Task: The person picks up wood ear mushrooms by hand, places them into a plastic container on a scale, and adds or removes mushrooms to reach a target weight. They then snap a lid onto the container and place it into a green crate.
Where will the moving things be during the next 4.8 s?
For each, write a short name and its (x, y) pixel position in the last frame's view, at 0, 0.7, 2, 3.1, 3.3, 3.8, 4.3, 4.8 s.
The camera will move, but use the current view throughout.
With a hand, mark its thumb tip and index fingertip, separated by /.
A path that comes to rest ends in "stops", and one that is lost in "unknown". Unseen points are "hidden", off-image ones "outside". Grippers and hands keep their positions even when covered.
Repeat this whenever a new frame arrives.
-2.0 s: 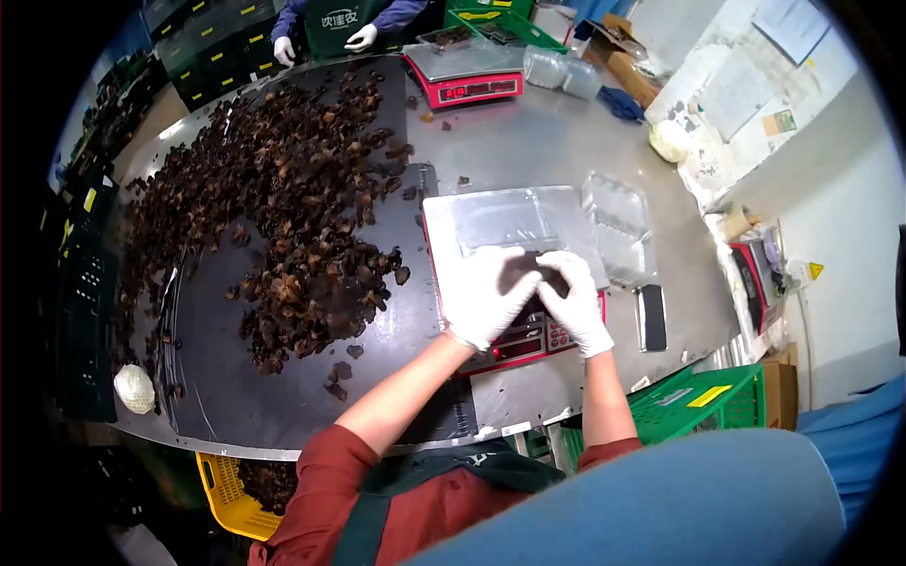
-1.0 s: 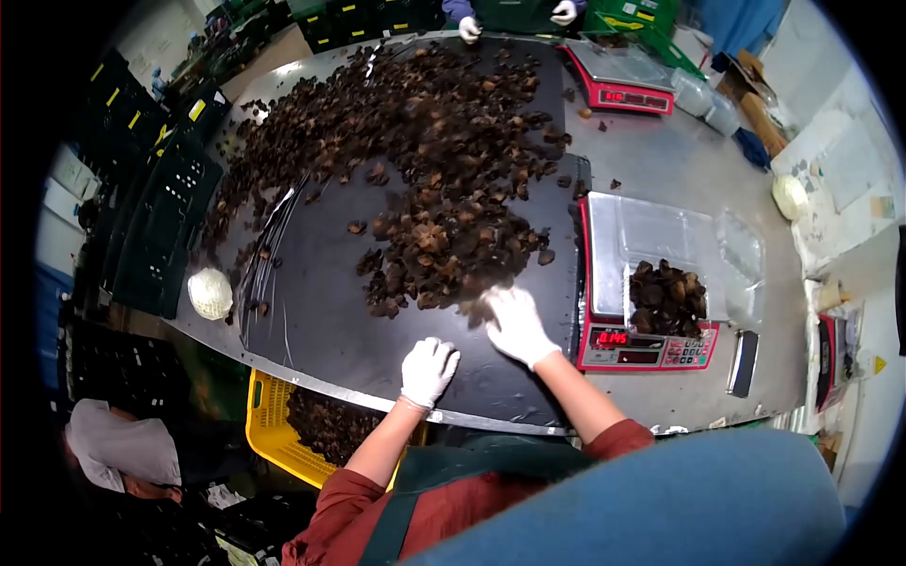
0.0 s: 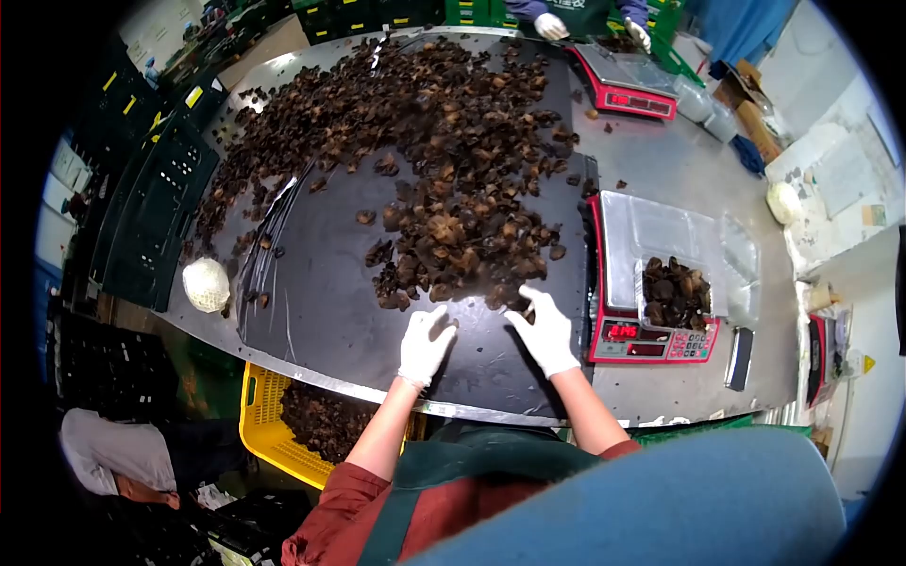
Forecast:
clear plastic clamshell container: (677, 277) (677, 277) (677, 277) (677, 277) (661, 276) (658, 298) (610, 288) (565, 354)
left hand: (454, 329)/(444, 313) (569, 275)/(571, 260) (580, 286)/(582, 259) (473, 306)/(460, 284) (544, 322)/(540, 298) (635, 311)/(634, 318) (586, 338)/(583, 331) (536, 355)/(546, 311)
right hand: (509, 315)/(523, 295) (679, 325)/(681, 324) (675, 330)/(678, 321) (721, 264)/(726, 251) (716, 246)/(720, 240) (701, 324)/(702, 312) (665, 324)/(663, 320) (634, 343)/(639, 342)

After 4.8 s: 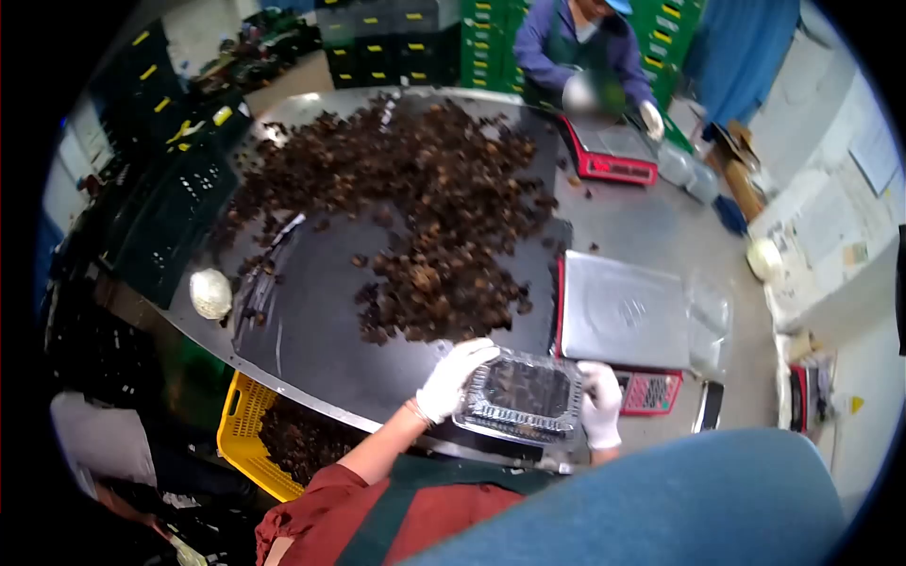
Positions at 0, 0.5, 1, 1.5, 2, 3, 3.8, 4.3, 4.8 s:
clear plastic clamshell container: (521, 396) (561, 409) outside outside outside hidden hidden hidden hidden
clear plastic clamshell container: (711, 327) (711, 327) (711, 327) (711, 327) (711, 327) (708, 321) (629, 325) (621, 332) (621, 332)
left hand: (487, 390)/(496, 350) (522, 447)/(537, 422) (555, 402)/(562, 399) (596, 407)/(609, 408) (583, 387)/(587, 382) (416, 377)/(417, 370) (470, 402)/(465, 373) (443, 371)/(440, 356) (428, 395)/(426, 369)
right hand: (581, 387)/(585, 385) (577, 429)/(590, 399) outside outside outside (694, 356)/(698, 352) (608, 392)/(613, 373) (465, 329)/(471, 300) (459, 391)/(454, 366)

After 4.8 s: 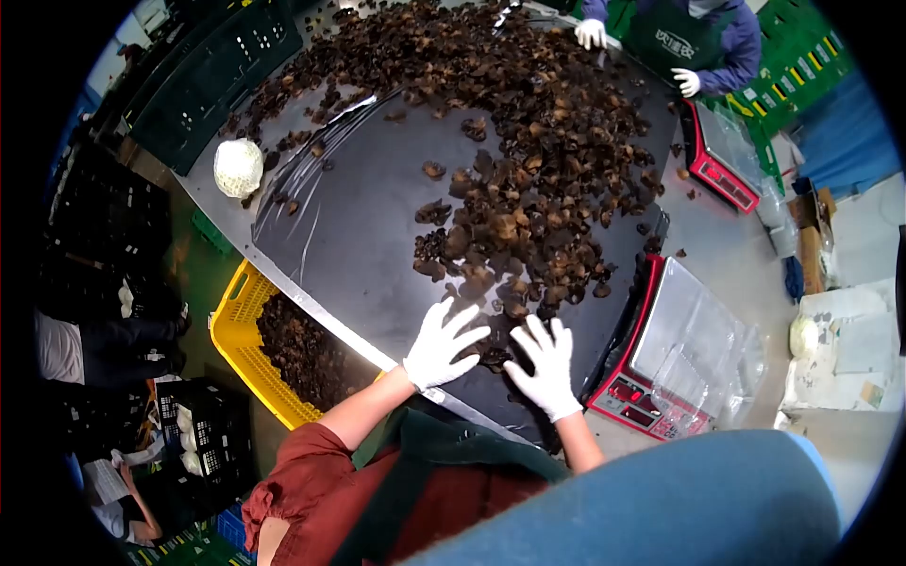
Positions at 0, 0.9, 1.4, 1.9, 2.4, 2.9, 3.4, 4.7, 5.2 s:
handful of wood ear mushrooms: hidden hidden hidden (510, 356) (518, 384) (516, 383) hidden (501, 368) (505, 355)
left hand: (473, 358)/(483, 331) (481, 343)/(488, 317) (378, 289)/(376, 271) (372, 303)/(370, 286) (484, 331)/(490, 314) (477, 324)/(479, 319) (356, 290)/(351, 287) (471, 339)/(470, 293) (482, 390)/(488, 339)
right hand: (511, 365)/(515, 337) (496, 305)/(495, 301) (462, 361)/(457, 344) (514, 375)/(536, 337) (540, 389)/(554, 364) (541, 328)/(540, 314) (492, 327)/(493, 312) (488, 396)/(527, 341) (509, 355)/(514, 344)

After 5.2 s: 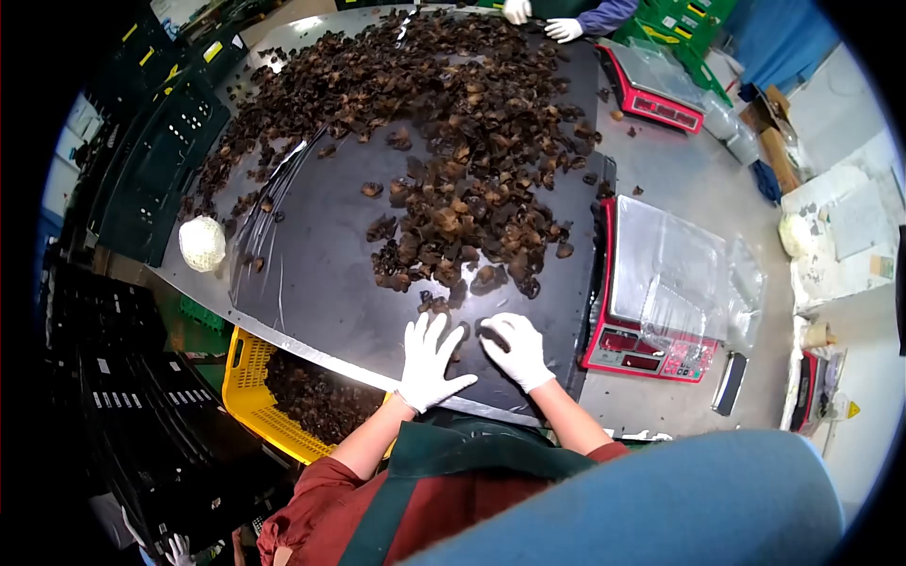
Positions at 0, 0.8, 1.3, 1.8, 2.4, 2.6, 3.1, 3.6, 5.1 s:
handful of wood ear mushrooms: (484, 340) (702, 331) (677, 307) stops
left hand: (471, 379)/(461, 329) (474, 332)/(473, 326) (461, 317)/(459, 314) (631, 261)/(634, 263) (679, 254)/(677, 256) (581, 252)/(583, 253) (489, 356)/(494, 340) (443, 328)/(449, 307) (404, 310)/(402, 294)
right hand: (486, 338)/(487, 325) (730, 318)/(717, 305) (710, 311)/(716, 293) (716, 360)/(723, 348) (693, 366)/(713, 348) (701, 351)/(718, 334) (553, 341)/(549, 333) (480, 363)/(474, 335) (447, 308)/(447, 295)

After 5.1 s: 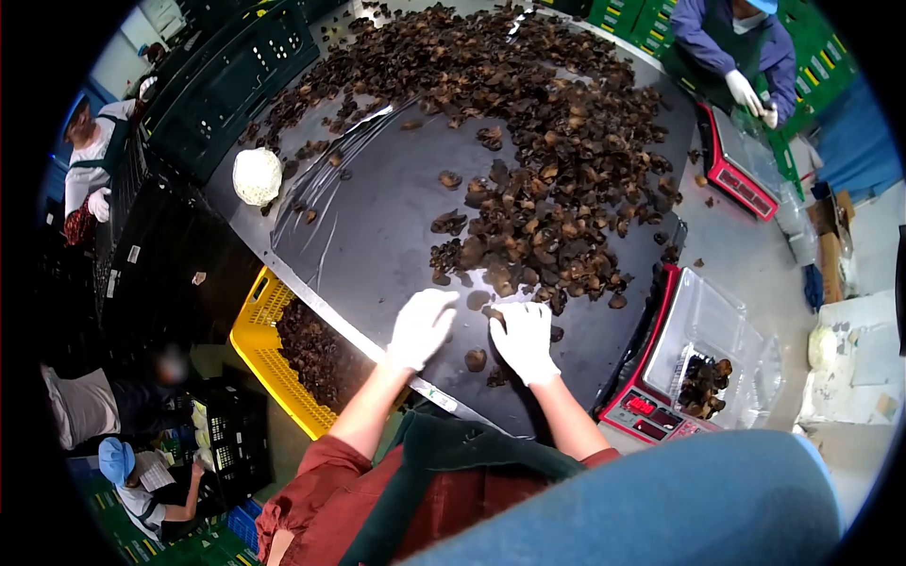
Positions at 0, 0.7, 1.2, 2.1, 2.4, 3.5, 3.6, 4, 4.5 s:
handful of brown wood ear mushrooms: hidden (494, 361) (502, 365) (497, 327) (513, 350) (721, 395) (721, 395) (721, 395) hidden
handful of dark wood ear mushrooms: hidden (549, 332) (518, 346) (574, 372) (565, 396) (726, 403) (726, 403) (726, 403) hidden
left hand: (452, 315)/(454, 299) (453, 333)/(460, 306) (505, 379)/(511, 353) (494, 310)/(501, 312) (511, 332)/(525, 334) (721, 383)/(737, 341) (722, 371)/(728, 329) (687, 364)/(700, 340) (631, 358)/(635, 340)
right hand: (493, 325)/(496, 311) (560, 314)/(547, 307) (514, 352)/(516, 322) (591, 346)/(574, 351) (580, 371)/(564, 373) (742, 414)/(755, 393) (748, 418)/(758, 399) (750, 418)/(754, 408) (736, 411)/(747, 397)

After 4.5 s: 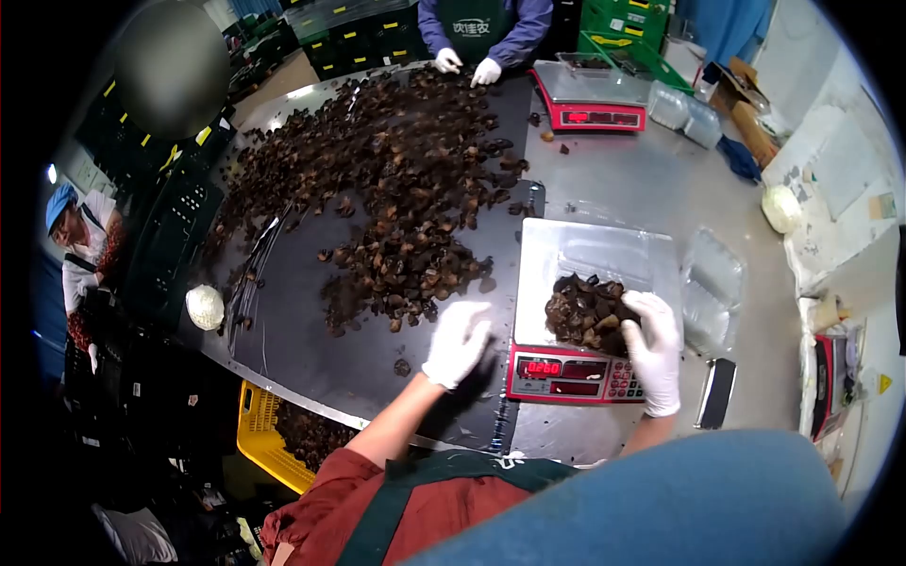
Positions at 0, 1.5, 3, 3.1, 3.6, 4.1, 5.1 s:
clear plastic clamshell container: (593, 294) (599, 292) (599, 292) (599, 292) (598, 286) (597, 307) (543, 387)
left hand: (486, 326)/(484, 309) (535, 328)/(532, 305) (406, 373)/(399, 351) (402, 370)/(400, 361) (472, 341)/(469, 327) (519, 317)/(524, 302) (499, 404)/(514, 348)
right hand: (629, 324)/(630, 302) (674, 274)/(676, 251) (671, 278)/(668, 263) (668, 277)/(666, 262) (663, 249)/(662, 235) (667, 305)/(658, 299) (596, 421)/(600, 415)

